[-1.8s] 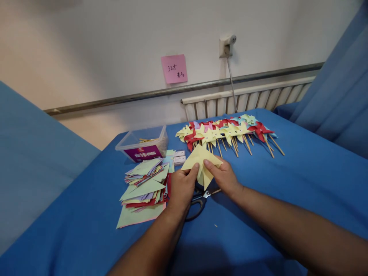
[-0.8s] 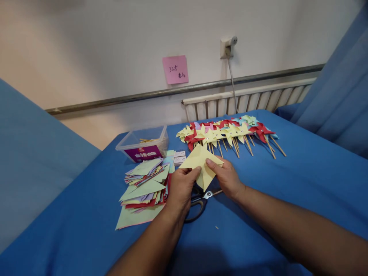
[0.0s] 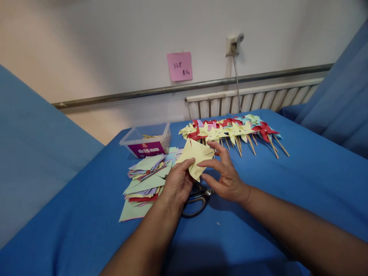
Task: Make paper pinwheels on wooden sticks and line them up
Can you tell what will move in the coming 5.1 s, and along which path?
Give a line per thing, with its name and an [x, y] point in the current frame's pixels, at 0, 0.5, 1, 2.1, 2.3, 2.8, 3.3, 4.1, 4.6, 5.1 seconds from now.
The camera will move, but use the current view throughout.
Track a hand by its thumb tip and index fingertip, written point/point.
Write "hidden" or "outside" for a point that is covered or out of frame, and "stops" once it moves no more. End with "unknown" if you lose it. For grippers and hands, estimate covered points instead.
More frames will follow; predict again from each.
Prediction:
yellow paper pinwheel: [195, 159] [199, 159] [200, 160] [210, 173] [208, 163] [207, 161] [198, 158] [202, 159] stops
left hand: [197, 160]/[197, 152] [205, 162]/[204, 159] [206, 162]/[204, 159] [208, 176]/[209, 174] [206, 165]/[203, 164] [208, 164]/[207, 159] [199, 160]/[198, 154] [204, 162]/[203, 157] [206, 162]/[204, 158] [206, 163]/[205, 159]
right hand: [206, 174]/[200, 165] [208, 163]/[209, 166] [208, 164]/[210, 167] [207, 173]/[208, 165] [206, 163]/[210, 156] [208, 159]/[211, 155] [213, 165]/[212, 146] [209, 162]/[212, 166] stops

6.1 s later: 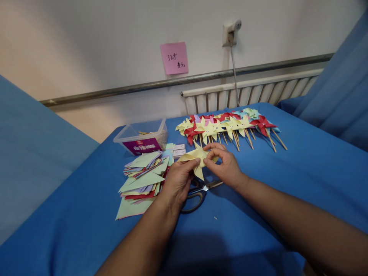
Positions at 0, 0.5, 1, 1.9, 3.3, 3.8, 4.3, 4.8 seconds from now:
yellow paper pinwheel: [199, 157] [198, 157] [198, 156] [208, 175] [193, 156] [195, 154] [198, 155] [198, 155]
left hand: [202, 159]/[202, 155] [202, 159]/[202, 157] [202, 158]/[203, 155] [206, 176]/[208, 174] [194, 156]/[192, 152] [198, 158]/[198, 155] [201, 158]/[198, 154] [201, 158]/[199, 155]
right hand: [206, 160]/[209, 163] [205, 160]/[209, 164] [206, 159]/[209, 163] [205, 166]/[204, 158] [209, 166]/[202, 151] [204, 162]/[205, 165] [207, 159]/[209, 163] [206, 159]/[208, 163]

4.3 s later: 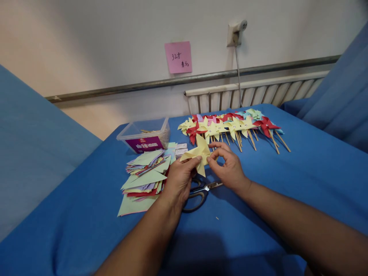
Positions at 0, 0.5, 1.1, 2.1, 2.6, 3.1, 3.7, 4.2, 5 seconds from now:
yellow paper pinwheel: [201, 154] [201, 154] [202, 156] [181, 144] [182, 145] [182, 146] [185, 148] [188, 148] [191, 149]
left hand: [204, 157]/[201, 153] [204, 158]/[202, 154] [204, 159]/[203, 157] [184, 147]/[182, 144] [186, 149]/[184, 145] [186, 148]/[183, 146] [189, 150]/[186, 147] [191, 150]/[190, 148] [193, 151]/[192, 149]
right hand: [210, 159]/[212, 163] [209, 158]/[211, 162] [208, 156]/[212, 150] [198, 169]/[194, 168] [193, 169]/[194, 167] [193, 166]/[191, 166] [214, 168]/[211, 168] [212, 168]/[212, 170] [216, 169]/[211, 171]

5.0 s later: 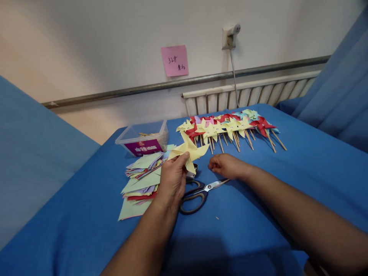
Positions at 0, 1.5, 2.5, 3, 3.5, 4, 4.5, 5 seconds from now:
right hand: [215, 170]/[210, 171] [214, 171]/[212, 173] [213, 172]/[213, 174] [215, 167]/[213, 166] [218, 165]/[217, 165] [218, 165]/[215, 168] [216, 165]/[216, 167] [221, 165]/[217, 168]

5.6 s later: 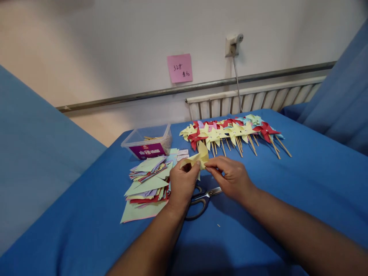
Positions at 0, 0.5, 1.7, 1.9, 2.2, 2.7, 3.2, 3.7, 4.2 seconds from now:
yellow paper pinwheel: [200, 159] [203, 160] [205, 160] [205, 160] [205, 159] [206, 159] [208, 161] [209, 161] [209, 163]
left hand: [201, 162]/[196, 168] [206, 164]/[200, 172] [206, 165]/[202, 171] [206, 166]/[203, 170] [207, 166]/[204, 168] [205, 167]/[205, 164] [208, 167]/[205, 170] stops
right hand: [210, 167]/[205, 167] [209, 167]/[207, 166] [209, 166]/[209, 166] [209, 166]/[208, 166] [209, 166]/[209, 166] [208, 165]/[209, 167] [208, 165]/[211, 149] [208, 166]/[209, 165] [208, 166]/[209, 166]

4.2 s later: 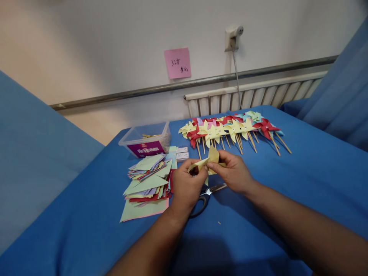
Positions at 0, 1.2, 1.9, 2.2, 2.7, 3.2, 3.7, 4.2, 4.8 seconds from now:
yellow paper pinwheel: [209, 161] [214, 155] [198, 154] [196, 157] [204, 164] [198, 158] [192, 155] [208, 165] [211, 169]
left hand: [208, 166]/[204, 166] [209, 166]/[206, 159] [203, 161]/[201, 155] [199, 158]/[197, 153] [207, 163]/[205, 161] [201, 159]/[197, 155] [194, 156]/[190, 152] [209, 166]/[207, 161] [213, 170]/[210, 165]
right hand: [208, 164]/[208, 164] [219, 156]/[216, 156] [205, 172]/[197, 158] [204, 181]/[199, 166] [207, 164]/[210, 164] [213, 157]/[213, 160] [208, 163]/[210, 165] [212, 157]/[215, 160] [231, 137]/[233, 133]

